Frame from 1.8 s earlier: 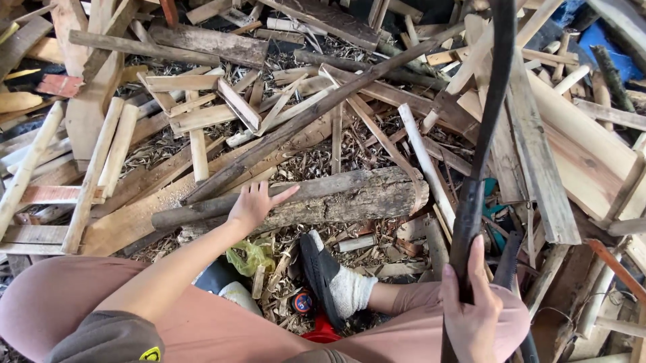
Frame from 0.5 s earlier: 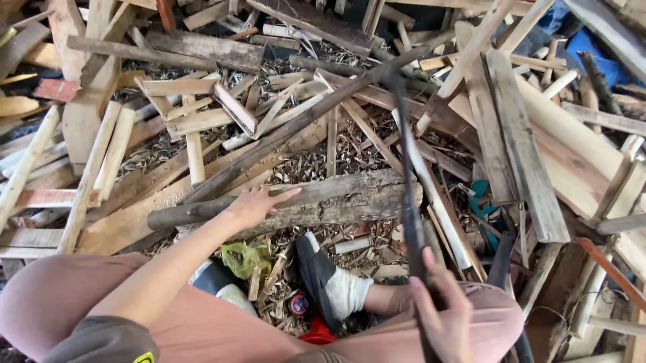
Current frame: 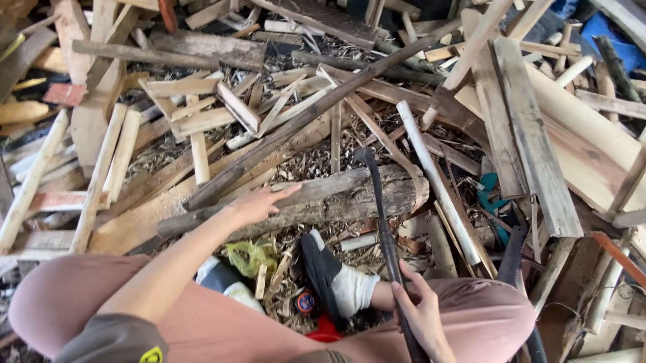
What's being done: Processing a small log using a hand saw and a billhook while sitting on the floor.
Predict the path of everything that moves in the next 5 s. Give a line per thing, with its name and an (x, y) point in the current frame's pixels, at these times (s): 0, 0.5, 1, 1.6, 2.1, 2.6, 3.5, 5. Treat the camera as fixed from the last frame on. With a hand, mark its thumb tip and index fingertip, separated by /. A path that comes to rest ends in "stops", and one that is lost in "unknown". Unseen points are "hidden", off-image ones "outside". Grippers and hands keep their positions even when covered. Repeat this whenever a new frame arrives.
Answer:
black curved billhook: (387, 244) (386, 242) (418, 220) (434, 212) (391, 243) (399, 229) (471, 202) (391, 238)
left hand: (270, 204)/(301, 186) (266, 204)/(302, 186) (261, 206)/(301, 184) (269, 199)/(303, 181) (298, 215)/(302, 175) (268, 210)/(307, 184) (283, 200)/(309, 178) (294, 209)/(315, 176)
right hand: (395, 288)/(401, 263) (396, 290)/(399, 273) (415, 274)/(421, 260) (428, 270)/(434, 252) (397, 286)/(403, 265) (403, 283)/(412, 252) (466, 272)/(484, 245) (398, 301)/(408, 265)

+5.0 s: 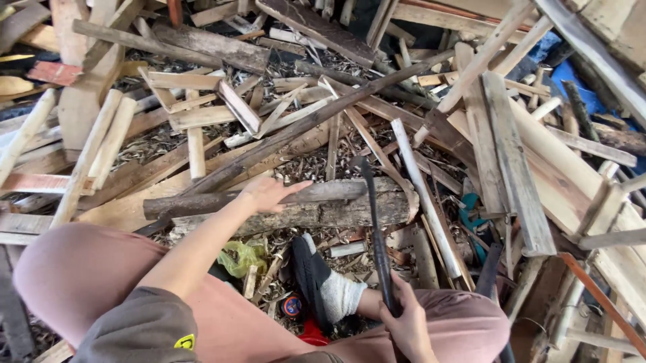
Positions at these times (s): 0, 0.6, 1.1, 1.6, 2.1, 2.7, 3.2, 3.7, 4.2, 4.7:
black curved billhook: (380, 247) (384, 244) (425, 223) (441, 208) (415, 242) (374, 249) (391, 263) (389, 242) (374, 249) (389, 250)
small slender gray-brown log: (256, 199) (256, 205) (260, 209) (256, 206) (257, 206) (266, 211) (273, 214) stops
left hand: (285, 211)/(309, 180) (290, 213)/(306, 179) (288, 217)/(301, 185) (279, 214)/(298, 187) (279, 216)/(298, 185) (283, 219)/(293, 191) (298, 209)/(282, 226) (299, 198)/(288, 225) (294, 197)/(290, 223) (294, 197)/(284, 226)
right hand: (382, 309)/(394, 274) (384, 299)/(393, 281) (411, 287)/(429, 267) (423, 287)/(444, 261) (407, 294)/(423, 268) (373, 300)/(384, 279) (381, 287)/(393, 262) (388, 294)/(400, 265) (377, 306)/(387, 285) (389, 296)/(398, 267)

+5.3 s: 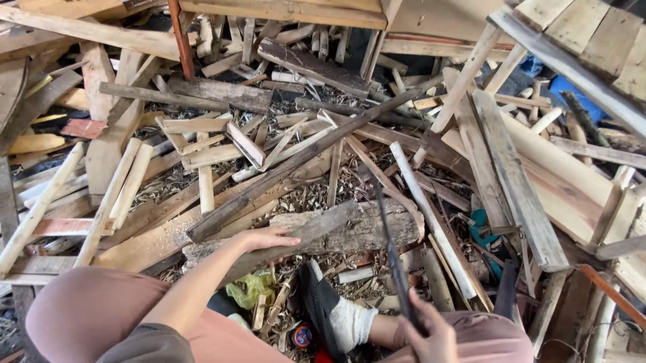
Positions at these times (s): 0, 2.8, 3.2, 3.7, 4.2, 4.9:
black curved billhook: (395, 262) (377, 273) (377, 273) (377, 273) (370, 267) (362, 268)
small slender gray-brown log: (278, 245) (371, 198) (373, 167) (298, 178) (295, 150) (279, 169)
left hand: (297, 242)/(297, 234) (363, 188)/(377, 180) (349, 150)/(379, 134) (285, 107)/(289, 115) (322, 156)/(310, 126) (293, 142)/(280, 118)

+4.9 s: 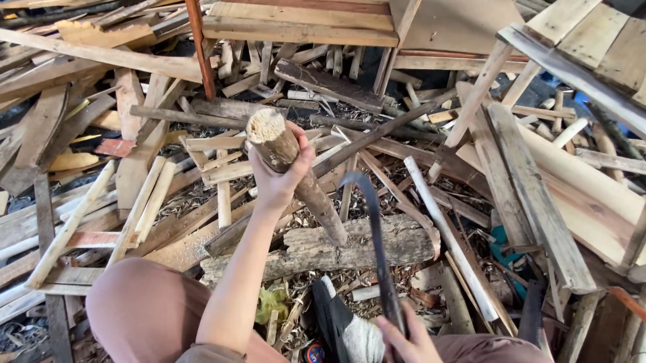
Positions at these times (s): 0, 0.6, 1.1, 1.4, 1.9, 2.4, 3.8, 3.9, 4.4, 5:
black curved billhook: (386, 279) (370, 290) (361, 283) (379, 263) (388, 264) (385, 262) (387, 247) (414, 237) (401, 252) (400, 260)
small slender gray-brown log: (301, 179) (284, 181) (302, 182) (295, 182) (303, 168) (295, 160) (296, 147) (295, 151) (306, 144) (305, 153)
left hand: (314, 154)/(302, 132) (287, 145)/(275, 130) (316, 166)/(307, 150) (296, 170)/(294, 159) (301, 148)/(298, 138) (299, 134)/(297, 127) (297, 117)/(293, 110) (297, 118)/(292, 111) (310, 123)/(301, 110) (308, 129)/(299, 115)
right hand: (380, 323)/(381, 308) (371, 341)/(370, 321) (363, 337)/(369, 312) (369, 317)/(372, 294) (365, 307)/(371, 299) (364, 304)/(370, 296) (394, 330)/(409, 286) (411, 331)/(427, 289) (406, 341)/(420, 301) (407, 349)/(424, 320)

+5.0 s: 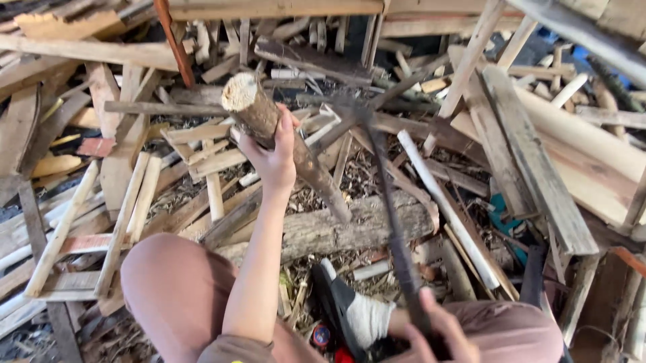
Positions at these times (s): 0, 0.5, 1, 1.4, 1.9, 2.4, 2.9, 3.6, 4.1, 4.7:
black curved billhook: (398, 252) (374, 277) (373, 275) (381, 258) (394, 247) (376, 264) (379, 275) (385, 267) (376, 270) (379, 267)
small slender gray-brown log: (289, 149) (302, 165) (302, 146) (304, 142) (298, 146) (296, 136) (292, 143) (293, 138) (297, 140) (306, 134)
left hand: (290, 124)/(278, 109) (306, 130)/(286, 109) (302, 112)/(298, 104) (302, 107)/(298, 99) (293, 110)/(291, 103) (292, 103)/(286, 95) (291, 105)/(286, 96) (295, 104)/(288, 96) (304, 109)/(291, 96) (316, 100)/(299, 86)
right hand: (412, 337)/(427, 308) (388, 340)/(396, 305) (385, 339)/(392, 314) (393, 335)/(406, 298) (398, 327)/(414, 289) (392, 340)/(397, 307) (390, 330)/(396, 306) (393, 327)/(401, 295) (388, 323)/(393, 299) (391, 327)/(396, 298)

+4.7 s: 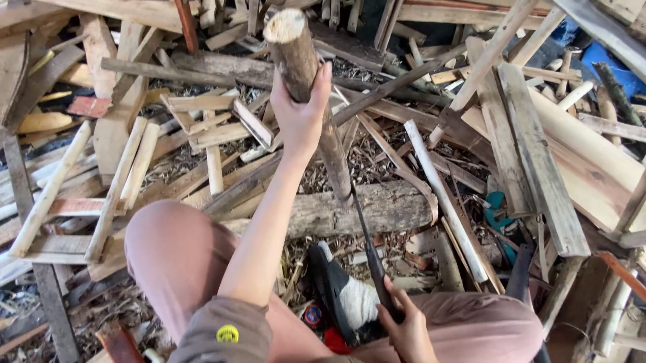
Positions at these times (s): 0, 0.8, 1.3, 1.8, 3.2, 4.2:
black curved billhook: (371, 254) (405, 246) (390, 256) (388, 257) (392, 256) (420, 221)
small slender gray-brown log: (316, 111) (361, 105) (350, 104) (354, 105) (370, 96) (340, 112)
left hand: (330, 75)/(313, 59) (389, 87)/(365, 65) (372, 85)/(345, 63) (380, 87)/(353, 65) (398, 79)/(376, 60) (359, 102)/(351, 75)
right hand: (379, 313)/(386, 286) (405, 310)/(420, 282) (392, 307)/(401, 282) (391, 309)/(399, 287) (392, 304)/(400, 281) (411, 294)/(437, 250)

